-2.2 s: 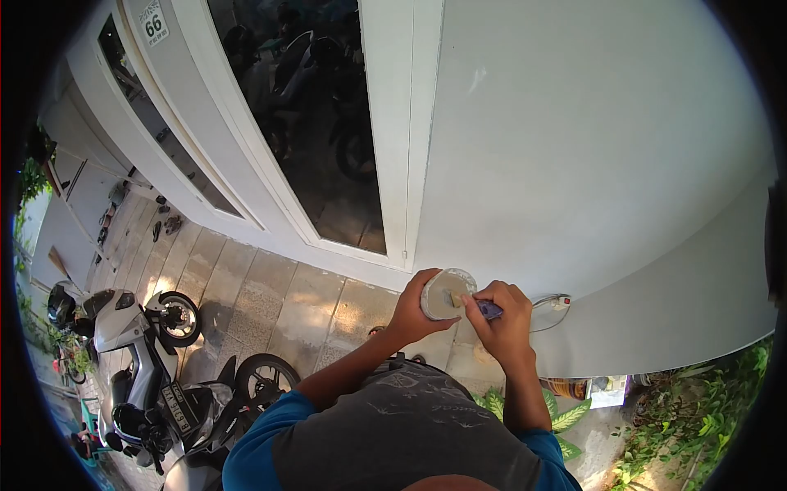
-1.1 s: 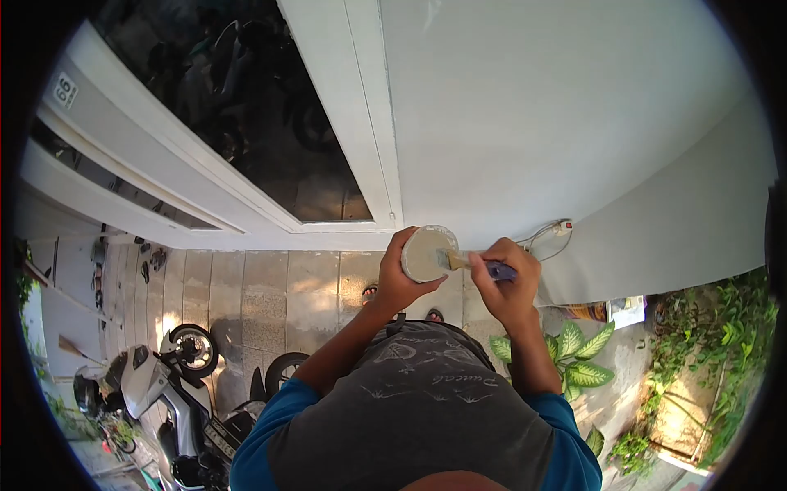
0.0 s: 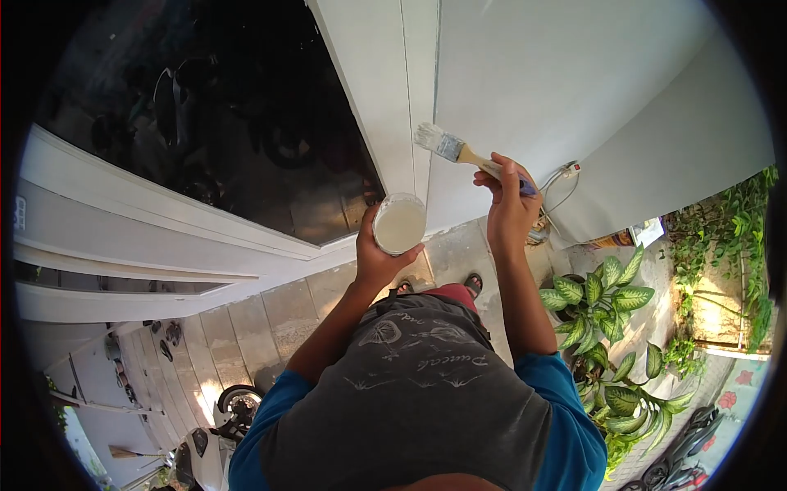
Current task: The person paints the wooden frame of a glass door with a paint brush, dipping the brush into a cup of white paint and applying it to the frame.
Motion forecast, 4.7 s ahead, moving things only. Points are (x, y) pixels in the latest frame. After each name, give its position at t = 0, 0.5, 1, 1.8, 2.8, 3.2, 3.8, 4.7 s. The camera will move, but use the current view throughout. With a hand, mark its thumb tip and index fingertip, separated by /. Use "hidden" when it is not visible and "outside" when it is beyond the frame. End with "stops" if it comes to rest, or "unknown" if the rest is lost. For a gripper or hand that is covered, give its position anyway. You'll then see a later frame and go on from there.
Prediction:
plastic cup of white paint: (400, 223) (383, 220) (375, 221) hidden (377, 227) (375, 225) (383, 224) (388, 219)
paint brush with purple-tipped handle: (471, 157) (459, 89) (433, 120) (430, 112) (417, 129) (422, 11) (423, 79) outside
left hand: (420, 248)/(386, 204) (405, 243)/(369, 202) (400, 242)/(364, 204) unknown
right hand: (507, 161)/(490, 156) (472, 113)/(478, 100) (440, 137)/(446, 125) (434, 138)/(441, 128) (421, 158)/(421, 148) (422, 51)/(422, 29) (417, 98)/(420, 85) (428, 38)/(417, 23)

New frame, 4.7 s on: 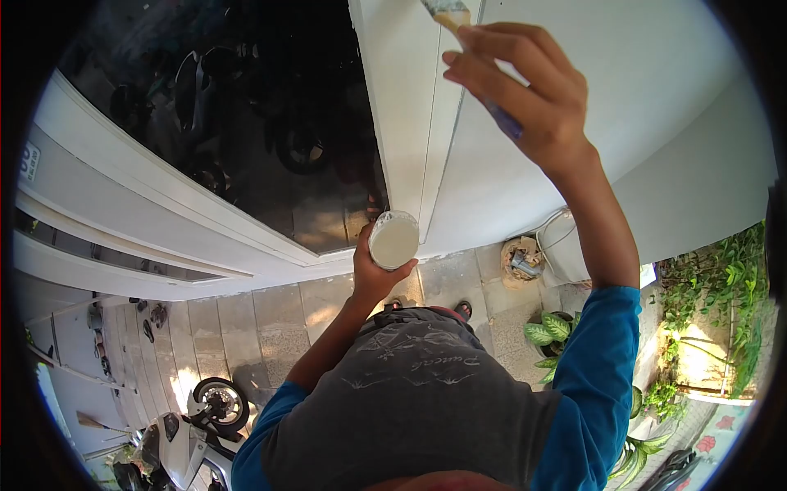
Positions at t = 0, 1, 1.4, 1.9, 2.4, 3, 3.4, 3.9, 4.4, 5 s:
plastic cup of white paint: (393, 239) (380, 240) (375, 241) (369, 247) (369, 250) (378, 268) (409, 287) (423, 309) (471, 300) (487, 309)
paint brush with purple-tipped handle: (465, 34) (429, 194) (457, 57) (432, 177) (419, 219) (414, 228) (431, 149) (446, 230) (557, 283) (510, 313)
left hand: (415, 262)/(382, 222) (403, 261)/(371, 221) (396, 261)/(365, 224) (391, 267)/(361, 230) (390, 271)/(357, 233) (405, 283)/(367, 254) (436, 299)/(393, 276) (452, 315)/(403, 299) (492, 313)/(451, 283) (512, 318)/(473, 287)
right hand: (463, 82)/(456, 68) (432, 204)/(428, 198) (454, 112)/(445, 95) (427, 199)/(425, 191) (414, 231)/(412, 226) (415, 239)/(407, 234) (428, 178)/(420, 178) (443, 230)/(444, 227) (572, 266)/(570, 251) (510, 322)/(507, 307)

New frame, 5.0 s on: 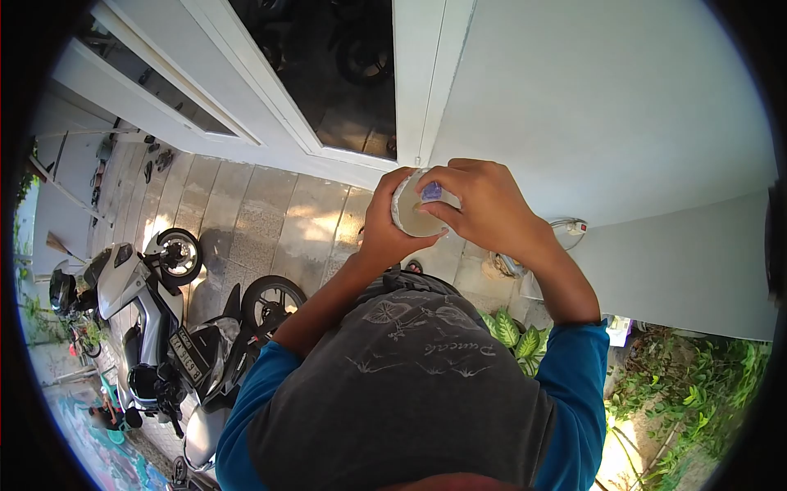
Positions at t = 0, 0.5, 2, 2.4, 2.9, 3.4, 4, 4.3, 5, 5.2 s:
plastic cup of white paint: (418, 204) (411, 202) (397, 123) (375, 102) (373, 101) (371, 99) stops
paint brush with purple-tipped handle: (428, 196) (429, 187) (443, 132) (458, 120) (440, 127) (437, 115) (444, 97) (441, 99) (443, 97) (451, 51)
left hand: (442, 234)/(412, 171) (430, 230)/(398, 174) (408, 150)/(395, 105) (379, 128)/(375, 85) (372, 126)/(378, 86) (369, 123)/(375, 85) stops
right hand: (425, 208)/(427, 188) (426, 200)/(432, 181) (466, 137)/(462, 135) (470, 132)/(471, 130) (449, 132)/(448, 134) (443, 123)/(439, 125) (445, 108)/(445, 110) (446, 106)/(443, 109) (448, 105)/(447, 109) (451, 67)/(455, 69)

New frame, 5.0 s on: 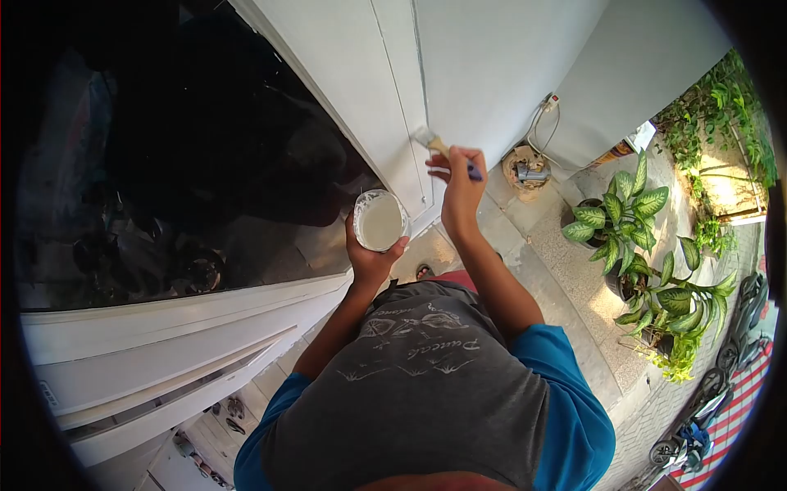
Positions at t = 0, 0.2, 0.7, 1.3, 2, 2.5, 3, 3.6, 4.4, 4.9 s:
plastic cup of white paint: (380, 221) (382, 221) (382, 223) (381, 226) (386, 227) (384, 232) (387, 232) (388, 233) (466, 225) (492, 230)
paint brush with purple-tipped handle: (440, 149) (443, 111) (440, 157) (443, 178) (442, 180) (439, 112) (454, 59) (448, 188) (515, 152) (548, 134)
left hand: (406, 239)/(365, 204) (407, 240)/(367, 204) (407, 241)/(367, 207) (406, 245)/(367, 211) (412, 246)/(369, 208) (413, 250)/(371, 216) (414, 251)/(372, 219) (422, 244)/(379, 224) (499, 230)/(448, 220) (524, 233)/(473, 223)
right hand: (455, 151)/(453, 154) (470, 129)/(466, 125) (451, 160)/(449, 161) (450, 175)/(449, 179) (450, 177)/(449, 181) (455, 128)/(455, 128) (485, 77)/(460, 64) (457, 187)/(451, 189) (524, 148)/(519, 148) (564, 129)/(558, 130)

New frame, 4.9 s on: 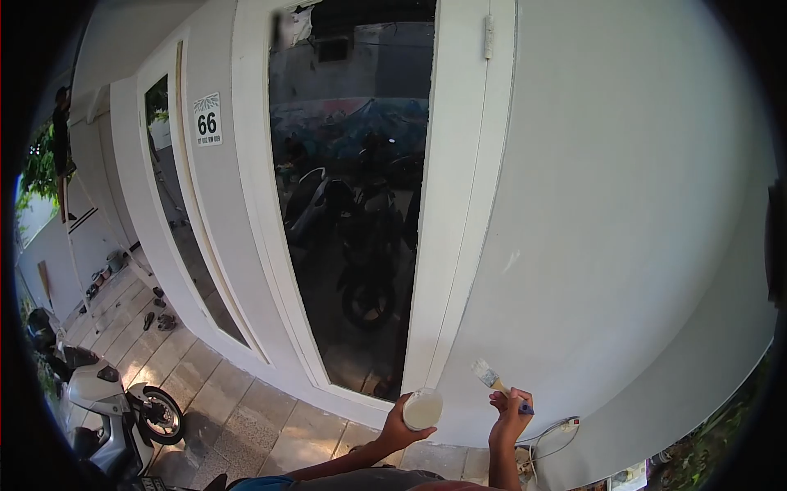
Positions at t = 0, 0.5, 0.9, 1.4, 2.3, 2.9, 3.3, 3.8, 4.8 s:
plastic cup of white paint: (422, 409) (438, 425) (442, 438) (447, 436) (439, 429) (439, 430) (439, 431) (431, 419) (397, 403)
paint brush with purple-tipped handle: (500, 388) (519, 401) (523, 414) (477, 431) (448, 430) (454, 434) (456, 430) (444, 418) (407, 408)
left hand: (436, 429)/(418, 396) (446, 448)/(435, 408) (443, 460)/(438, 419) (448, 459)/(444, 417) (449, 451)/(441, 410) unknown
right hand: (512, 390)/(510, 392) (536, 404)/(532, 403) (545, 409)/(537, 407) (482, 433)/(484, 423) (448, 436)/(450, 426) (447, 436)/(461, 430) (448, 431)/(462, 431) (437, 417)/(451, 420) (409, 405)/(413, 416)

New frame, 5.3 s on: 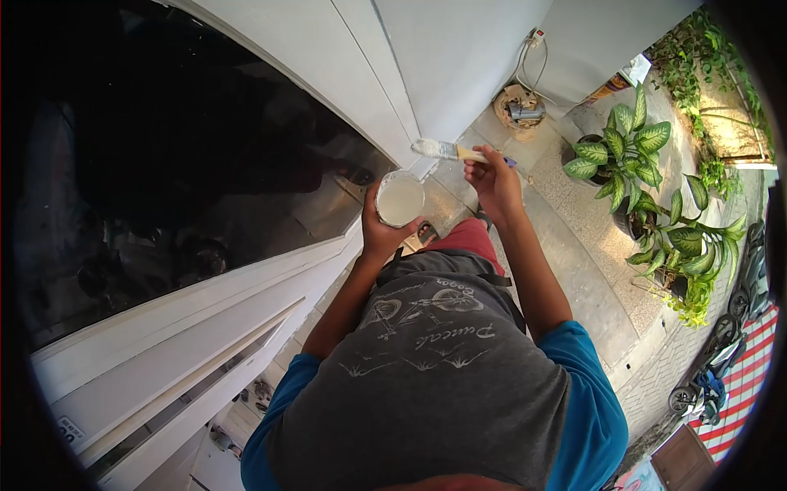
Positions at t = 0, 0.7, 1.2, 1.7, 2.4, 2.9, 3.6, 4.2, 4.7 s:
plastic cup of white paint: (400, 199) (368, 217) (369, 217) (369, 216) (367, 216) (370, 216) (364, 210) (356, 213) (358, 213)
paint brush with purple-tipped handle: (465, 153) (425, 148) (425, 150) (421, 136) (426, 148) (418, 129) (401, 127) (377, 112) (369, 32)
left hand: (422, 221)/(387, 180) (392, 235)/(356, 201) unknown
right hand: (484, 148)/(473, 152) (434, 142)/(429, 144) (432, 144)/(427, 145) (433, 135)/(426, 133) (432, 142)/(428, 142) (429, 132)/(421, 129) (414, 130)/(406, 128) (393, 123)/(388, 120) (409, 52)/(394, 51)

